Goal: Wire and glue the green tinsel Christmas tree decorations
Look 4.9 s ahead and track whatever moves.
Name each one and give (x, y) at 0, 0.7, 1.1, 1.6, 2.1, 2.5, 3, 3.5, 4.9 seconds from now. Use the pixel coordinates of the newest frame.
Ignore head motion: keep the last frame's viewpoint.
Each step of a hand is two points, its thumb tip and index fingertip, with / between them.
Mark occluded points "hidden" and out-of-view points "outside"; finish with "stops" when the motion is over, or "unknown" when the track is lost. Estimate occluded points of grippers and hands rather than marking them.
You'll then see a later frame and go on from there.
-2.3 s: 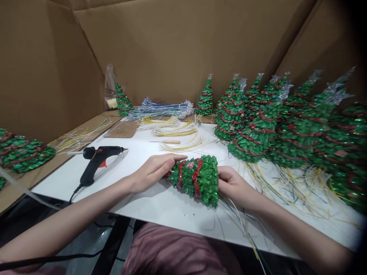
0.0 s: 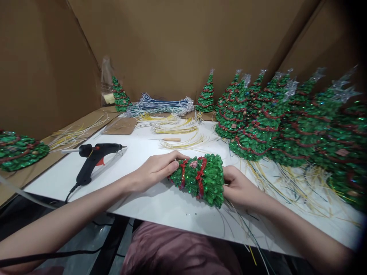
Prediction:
green Christmas tree with red garland: (199, 177) (200, 177) (200, 177) (201, 177) (201, 176) (202, 176) (198, 178) (198, 186) (191, 179)
left hand: (179, 163)/(189, 161) (182, 164)/(191, 163) (182, 164)/(191, 165) (181, 166)/(192, 163) (182, 166)/(192, 165) (182, 167)/(193, 164) (184, 190)/(192, 161) (183, 200)/(193, 165) (150, 206)/(162, 199)
right hand: (205, 187)/(212, 196) (208, 188)/(216, 194) (206, 187)/(215, 194) (206, 188)/(221, 195) (207, 186)/(214, 194) (206, 184)/(212, 194) (219, 190)/(219, 187) (221, 192)/(226, 197) (211, 179)/(233, 186)

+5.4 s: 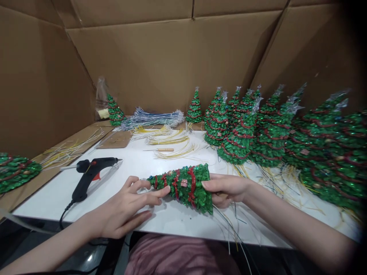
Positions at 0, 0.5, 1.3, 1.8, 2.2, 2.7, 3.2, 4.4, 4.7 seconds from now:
green Christmas tree with red garland: (185, 185) (186, 186) (184, 183) (184, 182) (183, 180) (184, 176) (185, 177) (194, 178) (194, 177)
left hand: (147, 210)/(160, 205) (147, 210)/(161, 206) (145, 207)/(158, 202) (146, 200)/(157, 200) (154, 195)/(160, 191) (156, 186)/(160, 184) (153, 188)/(162, 186) (169, 157)/(166, 157) (167, 151)/(164, 153)
right hand: (203, 183)/(212, 192) (205, 187)/(211, 192) (203, 183)/(220, 189) (200, 177)/(222, 185) (198, 168)/(222, 181) (201, 159)/(220, 176) (200, 159)/(220, 176) (209, 158)/(224, 172) (208, 155)/(224, 171)

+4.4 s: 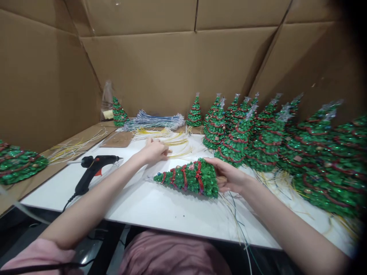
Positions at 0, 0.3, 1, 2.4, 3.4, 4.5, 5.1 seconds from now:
green Christmas tree with red garland: (189, 178) (189, 177) (189, 176) (188, 171) (187, 165) (187, 162) (191, 164)
yellow and white light wire: hidden (169, 151) (167, 135) (181, 144) (181, 160) (173, 158) (177, 163)
left hand: (167, 158)/(164, 157) (166, 152)/(162, 154) (164, 130)/(166, 133) (174, 139)/(176, 142) (182, 157)/(179, 159) (174, 156)/(172, 159) (176, 162)/(176, 166)
right hand: (203, 159)/(218, 173) (203, 156)/(217, 172) (203, 155)/(214, 172) (204, 160)/(221, 174) (209, 148)/(211, 161) (196, 163)/(217, 168) (202, 157)/(214, 164)

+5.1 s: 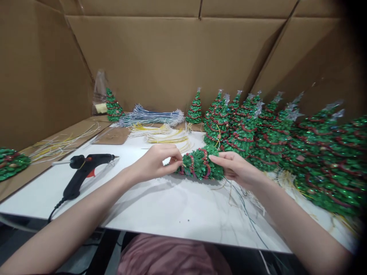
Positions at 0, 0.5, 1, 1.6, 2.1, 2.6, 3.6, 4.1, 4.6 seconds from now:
green Christmas tree with red garland: (196, 164) (197, 164) (196, 162) (195, 166) (194, 171) stops
yellow and white light wire: (182, 163) (184, 164) (183, 162) (182, 163) (184, 168) (184, 169) (176, 166) (180, 169) (174, 169)
left hand: (181, 163)/(180, 166) (181, 164)/(181, 166) (182, 162)/(181, 164) (178, 160)/(187, 158) (174, 164)/(187, 162) (175, 164)/(187, 161) (172, 165)/(182, 157) (178, 166)/(185, 161) (173, 170)/(180, 163)
right hand: (209, 157)/(221, 165) (211, 151)/(219, 164) (210, 151)/(218, 162) (207, 158)/(224, 168) (211, 162)/(229, 173) (213, 161)/(229, 174) (205, 164)/(214, 171) (212, 169)/(217, 173) (211, 169)/(218, 174)

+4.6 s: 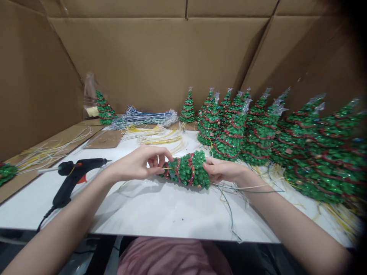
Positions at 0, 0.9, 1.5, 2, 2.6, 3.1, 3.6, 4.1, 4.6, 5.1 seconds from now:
yellow and white light wire: (166, 169) (157, 173) (162, 166) (170, 171) (160, 170) (168, 169) (171, 171) (160, 173) (164, 167) (170, 170)
left hand: (165, 170)/(172, 163) (163, 181)/(171, 164) (162, 167)/(167, 159) (172, 170)/(177, 162) (159, 172)/(167, 162) (169, 168)/(172, 163) (172, 173)/(176, 164) (158, 182)/(164, 168) (163, 169)/(166, 161) (170, 171)/(172, 165)

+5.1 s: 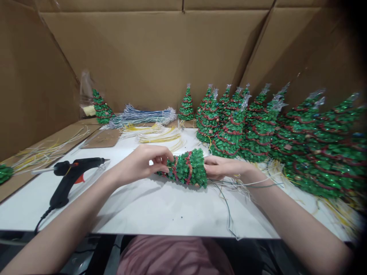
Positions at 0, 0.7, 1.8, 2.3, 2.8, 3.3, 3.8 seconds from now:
yellow and white light wire: (169, 168) (166, 167) (221, 180) (225, 180) (228, 179) stops
left hand: (168, 169)/(171, 164) (163, 166)/(162, 169) (169, 169)/(166, 171) (169, 167)/(167, 173) (169, 166)/(167, 174) (166, 167)/(164, 170) (170, 166)/(168, 169)
right hand: (202, 169)/(204, 173) (203, 171)/(202, 175) (205, 169)/(213, 175) (206, 169)/(212, 176) (204, 169)/(213, 174) (204, 169)/(214, 174) (200, 170)/(208, 175)

